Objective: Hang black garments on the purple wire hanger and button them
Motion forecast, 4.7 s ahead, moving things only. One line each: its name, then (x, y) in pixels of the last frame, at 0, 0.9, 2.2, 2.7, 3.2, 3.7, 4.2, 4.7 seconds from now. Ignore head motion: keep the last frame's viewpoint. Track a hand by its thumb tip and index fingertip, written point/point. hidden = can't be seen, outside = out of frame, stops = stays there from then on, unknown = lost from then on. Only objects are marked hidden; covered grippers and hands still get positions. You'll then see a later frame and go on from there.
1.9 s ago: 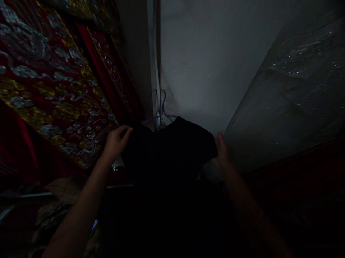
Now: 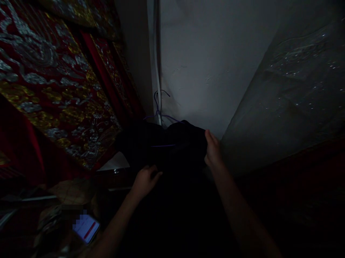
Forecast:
black short-sleeved garment: (168, 183) (166, 185) (163, 182) (153, 185) (165, 198) (168, 215) (159, 200) (155, 197)
left hand: (160, 171)/(159, 173) (164, 187)/(165, 187) (161, 132)/(163, 133) (111, 135)/(112, 136) unknown
right hand: (207, 132)/(203, 132) (166, 182)/(169, 191) (165, 135)/(164, 143) (161, 160)/(160, 168) (172, 172)/(170, 172) (171, 182)/(170, 184) (170, 136)/(166, 134) (174, 140)/(178, 147)

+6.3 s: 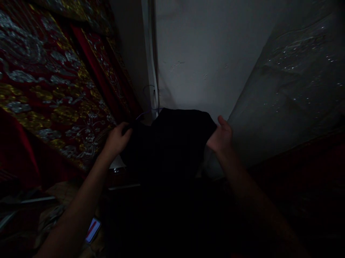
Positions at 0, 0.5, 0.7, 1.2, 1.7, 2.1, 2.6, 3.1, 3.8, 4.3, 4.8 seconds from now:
black short-sleeved garment: (168, 176) (153, 191) (151, 199) (164, 169) (169, 183) (159, 181) (162, 183) (166, 187) (156, 185) (160, 210) (164, 207)
purple wire hanger: (161, 123) (137, 152) (144, 159) (166, 117) (161, 128) stops
left hand: (132, 129)/(133, 125) (141, 142)/(147, 137) (160, 145)/(164, 141) (137, 157)/(135, 153) (145, 171)/(141, 168) (143, 174)/(141, 172) (164, 180)/(165, 181) (161, 150)/(158, 139) unknown
right hand: (218, 114)/(198, 120) (171, 163)/(167, 141) (163, 166)/(165, 141) (181, 134)/(190, 110) (196, 157)/(203, 151) (163, 176)/(165, 183) (161, 164)/(162, 173) (164, 134)/(164, 145) (161, 163)/(161, 174) (169, 168)/(169, 170) (170, 158)/(163, 157)

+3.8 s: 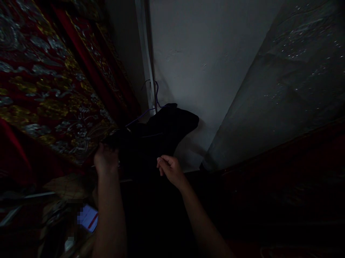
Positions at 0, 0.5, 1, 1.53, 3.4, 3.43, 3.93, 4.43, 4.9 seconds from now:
black short-sleeved garment: (154, 179) (158, 203) (162, 200) (154, 190) (170, 173) (170, 173) (176, 180) (138, 199) (145, 176)
purple wire hanger: (156, 120) (156, 120) (156, 120) (156, 120) (160, 121) (160, 121) (157, 123) (126, 169) (134, 129)
right hand: (158, 158)/(159, 168) (166, 162)/(166, 164) (167, 152)/(160, 152) (171, 134)/(173, 139) unknown

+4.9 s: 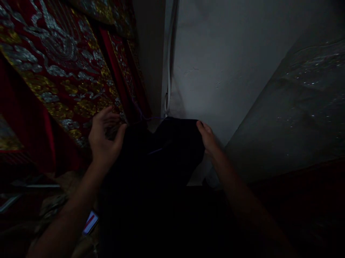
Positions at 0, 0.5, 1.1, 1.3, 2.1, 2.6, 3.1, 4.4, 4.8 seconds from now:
black short-sleeved garment: (154, 183) (171, 184) (166, 187) (166, 188) (169, 186) (164, 187) (162, 192) (161, 198) (165, 199)
purple wire hanger: (148, 135) (168, 129) stops
left hand: (126, 130)/(119, 114) (164, 171)/(167, 166) (167, 186)/(156, 170) (167, 187)/(159, 172) (163, 144)/(165, 135) (156, 134)/(157, 134) unknown

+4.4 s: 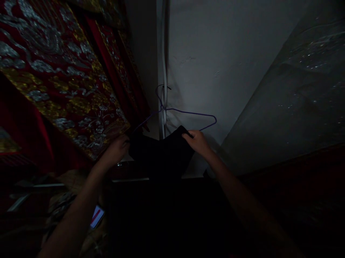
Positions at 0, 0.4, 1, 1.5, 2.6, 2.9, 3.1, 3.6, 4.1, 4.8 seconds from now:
black short-sleeved garment: (162, 190) (166, 190) (177, 181) (174, 175) (158, 181) (165, 170) (165, 175) (159, 176) (169, 179) (168, 181)
purple wire hanger: (165, 123) (167, 122) (168, 122) (168, 120) (172, 133) (171, 116) (172, 123) stops
left hand: (131, 144)/(132, 146) (137, 126)/(143, 121) (139, 125)/(141, 122) (136, 122)/(138, 121) unknown
right hand: (183, 134)/(190, 141) (191, 133)/(188, 125) unknown

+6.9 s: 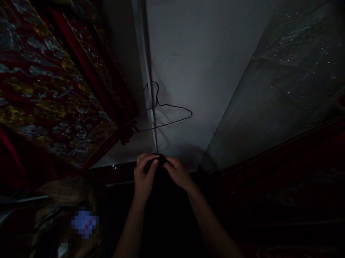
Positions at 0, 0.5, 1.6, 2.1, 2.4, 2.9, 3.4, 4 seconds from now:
black short-sleeved garment: (161, 204) (166, 195) (165, 193) (172, 183) (166, 181) (172, 176) (173, 179) (152, 199)
purple wire hanger: (157, 116) (157, 116) (162, 126) (159, 124) (155, 122) (164, 120) (158, 120) (129, 160)
left hand: (158, 161)/(159, 156) (162, 169)/(166, 167) (136, 128)/(141, 123) (131, 121)/(130, 119) (136, 119)/(137, 111) (127, 118)/(127, 114) (139, 122)/(148, 118) (127, 145)/(124, 152)
right hand: (162, 163)/(156, 163) (167, 140)/(158, 140) (192, 138)/(187, 125) unknown

